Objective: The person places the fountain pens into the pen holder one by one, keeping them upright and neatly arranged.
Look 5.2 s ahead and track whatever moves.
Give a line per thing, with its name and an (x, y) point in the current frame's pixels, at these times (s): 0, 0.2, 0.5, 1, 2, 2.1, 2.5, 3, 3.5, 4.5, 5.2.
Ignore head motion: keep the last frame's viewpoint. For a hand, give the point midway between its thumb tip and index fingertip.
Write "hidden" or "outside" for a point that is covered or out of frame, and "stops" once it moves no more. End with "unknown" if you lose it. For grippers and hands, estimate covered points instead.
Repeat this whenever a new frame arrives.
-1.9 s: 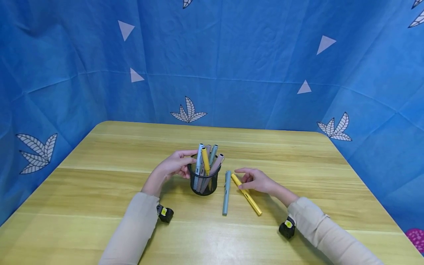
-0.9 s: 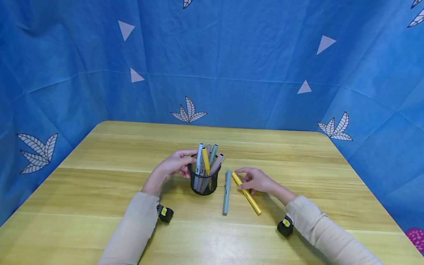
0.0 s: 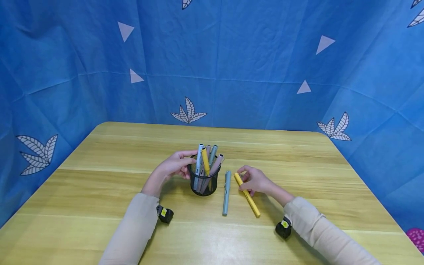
yellow fountain pen: (247, 195) (248, 195) (249, 192) (249, 187) (248, 180) (247, 178) (246, 170) (243, 167) (240, 160) (225, 155) (217, 163)
right hand: (240, 180) (240, 180) (242, 177) (243, 172) (243, 164) (242, 163) (244, 156) (244, 153) (244, 146) (230, 144) (223, 149)

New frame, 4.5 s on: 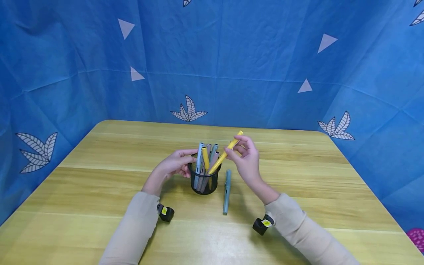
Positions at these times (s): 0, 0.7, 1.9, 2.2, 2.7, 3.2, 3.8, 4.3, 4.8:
yellow fountain pen: (225, 154) (218, 162) (213, 169) stops
right hand: (231, 143) (223, 148) (219, 154) (219, 156) (226, 151) (229, 155) (229, 165) (229, 169) (229, 173)

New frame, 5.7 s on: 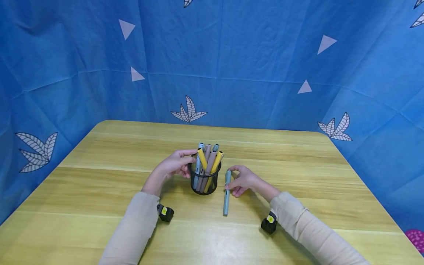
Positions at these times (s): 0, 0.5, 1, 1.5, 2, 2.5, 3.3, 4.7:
gray-green fountain pen: (227, 194) (229, 194) (232, 188) (234, 183) (235, 174) (236, 164) (233, 152) (213, 159)
right hand: (228, 178) (228, 179) (231, 173) (233, 167) (236, 157) (240, 147) (241, 137) (218, 146)

